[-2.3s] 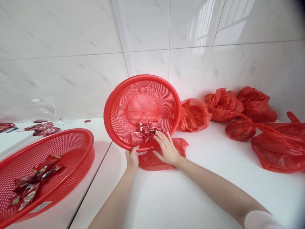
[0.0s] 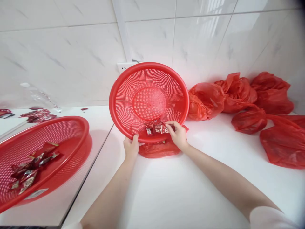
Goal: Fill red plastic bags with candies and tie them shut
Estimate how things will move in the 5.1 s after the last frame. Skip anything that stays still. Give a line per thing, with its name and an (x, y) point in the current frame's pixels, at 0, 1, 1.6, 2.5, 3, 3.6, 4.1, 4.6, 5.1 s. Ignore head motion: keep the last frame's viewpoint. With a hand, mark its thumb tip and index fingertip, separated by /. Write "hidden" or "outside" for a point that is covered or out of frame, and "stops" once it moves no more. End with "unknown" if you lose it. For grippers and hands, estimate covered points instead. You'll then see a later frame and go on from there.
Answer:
red plastic colander basket: (149, 103) (136, 98) (154, 98) (152, 97) (158, 100) (128, 94) (126, 95) (149, 91) (145, 100)
dark red candy packet: (162, 128) (161, 140) hidden hidden hidden hidden hidden hidden hidden
red candy packet with barcode: (149, 130) (144, 128) (153, 129) (157, 148) stops
red candy packet with gold edge: hidden hidden hidden (155, 125) (159, 129) (161, 126) (160, 134) hidden hidden
red candy packet: hidden hidden hidden hidden hidden (147, 119) (145, 119) (155, 122) (159, 137)
left hand: (138, 134)/(137, 133) (132, 133)/(131, 132) (144, 135)/(142, 132) (143, 134)/(140, 132) (145, 135)/(142, 133) (130, 131)/(125, 129) (129, 131)/(124, 129) (139, 133)/(136, 130) (138, 134)/(135, 132)
right hand: (167, 126)/(164, 125) (167, 128)/(164, 127) (155, 146)/(150, 138) (157, 137)/(159, 124) (159, 134)/(159, 124) (161, 129)/(158, 129) (161, 130)/(160, 135) (158, 136)/(158, 125) (158, 141)/(152, 136)

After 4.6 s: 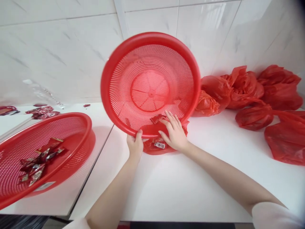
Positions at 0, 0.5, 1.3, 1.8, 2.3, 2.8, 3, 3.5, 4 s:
red plastic colander basket: (151, 87) (147, 95) (144, 87) (157, 88) (155, 87) outside outside (11, 183) (6, 161)
red plastic colander basket: (44, 156) (44, 156) (44, 156) (7, 171) (83, 128) (101, 119) (105, 116) (118, 110) (121, 109)
red candy packet: (157, 118) (161, 133) hidden hidden hidden hidden hidden hidden hidden
left hand: (141, 130)/(137, 127) (139, 130)/(136, 128) (133, 127)/(130, 124) (91, 142)/(84, 139) (113, 135)/(119, 128) unknown
right hand: (160, 132)/(160, 121) (159, 137)/(153, 132) (169, 128)/(166, 117) (171, 128)/(173, 123) (170, 128)/(173, 123) (144, 161)/(145, 151) (111, 200)/(113, 181) (73, 178)/(75, 162) (117, 179)/(109, 171)

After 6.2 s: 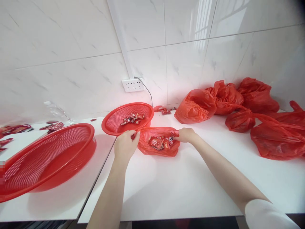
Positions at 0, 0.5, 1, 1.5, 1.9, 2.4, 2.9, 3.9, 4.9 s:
small red plastic bag: (159, 141) (154, 139) (155, 138) (166, 142) (161, 139) (162, 136) (156, 139) (165, 128) (222, 136)
left hand: (138, 133)/(136, 140) (133, 107)/(133, 105) (144, 112)/(143, 99) unknown
right hand: (175, 139)/(179, 137) (197, 92)/(190, 97) (181, 116)/(178, 117) (169, 118)/(160, 113) (175, 114)/(172, 113) (172, 119)/(169, 121) (167, 114)/(165, 114) (195, 98)/(194, 103) (221, 126)/(219, 124)

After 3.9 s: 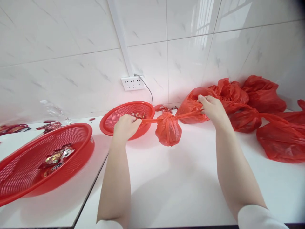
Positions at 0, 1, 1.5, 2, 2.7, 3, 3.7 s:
small red plastic bag: (168, 129) (227, 138) (246, 139) stops
small red plastic bag: hidden hidden hidden (194, 116) (176, 113) (167, 117) (158, 121)
large red bag stuffed with spare bags: (196, 104) (196, 104) (198, 108) (193, 114) (200, 118) (198, 114) (197, 113)
left hand: (138, 122)/(133, 128) (146, 129)/(144, 131) (151, 130)/(147, 135) unknown
right hand: (200, 96)/(198, 102) (227, 126)/(224, 124) (193, 116)/(194, 111) (196, 118)/(198, 114) (192, 100)/(193, 103) (185, 104)/(188, 108) (178, 113)/(178, 108)

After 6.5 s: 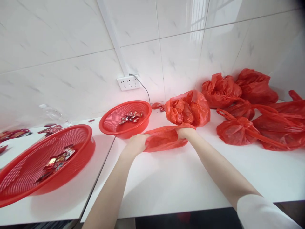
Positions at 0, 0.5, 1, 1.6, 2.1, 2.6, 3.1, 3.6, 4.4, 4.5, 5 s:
red plastic colander basket: (126, 118) (126, 118) (126, 118) (126, 118) (122, 110) (135, 108) (130, 110) (133, 109) (139, 106) (138, 106) (114, 106)
small red plastic bag: (165, 138) (160, 142) (157, 146) (156, 144) (156, 145) (151, 151) stops
dark red and white candy packet: hidden hidden hidden hidden hidden (155, 129) (157, 128) (159, 132) (165, 151) stops
red candy packet: hidden hidden hidden hidden hidden hidden hidden hidden (148, 130) (149, 131) (154, 141)
red candy packet with gold edge: hidden hidden hidden hidden (141, 107) (147, 114) (154, 122) (156, 122) (160, 122) (160, 122) (143, 118)
left hand: (148, 144)/(152, 140) (157, 139)/(156, 142) (149, 151)/(155, 139) (125, 128)/(132, 129) (132, 137)/(132, 136) (144, 140)/(145, 137) (142, 139)/(140, 138) unknown
right hand: (176, 138)/(177, 135) (170, 141)/(170, 144) (173, 145)/(165, 138) (165, 130)/(162, 128) (162, 130)/(159, 131) (156, 144)/(151, 131) (155, 133)/(157, 133) (158, 134)/(155, 134) (154, 149)/(146, 133) (153, 147)/(146, 136) (153, 139)/(150, 142)

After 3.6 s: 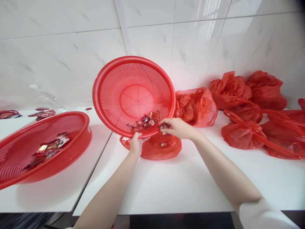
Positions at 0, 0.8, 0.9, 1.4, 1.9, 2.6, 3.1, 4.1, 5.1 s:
red plastic colander basket: (143, 97) (150, 96) (150, 95) (120, 92) (148, 90) (147, 93) (130, 87) (134, 92) (153, 88)
dark red and white candy packet: (164, 128) (170, 148) stops
red candy packet: hidden (152, 124) (153, 125) (158, 136) hidden hidden (158, 137) (158, 137) hidden
dark red candy packet: hidden hidden hidden hidden (154, 119) (160, 125) (167, 129) (168, 125) hidden
red candy packet with gold edge: (161, 117) (166, 117) (165, 117) (147, 111) (165, 114) (162, 116) (152, 112) (154, 114) (165, 117)
right hand: (163, 130)/(160, 129) (156, 144)/(149, 127) (156, 143)/(149, 130) (157, 135)/(154, 137) (156, 130)/(152, 121) (160, 129)/(154, 127) (162, 133)/(159, 132) (162, 118)/(157, 118) (162, 126)/(161, 116)

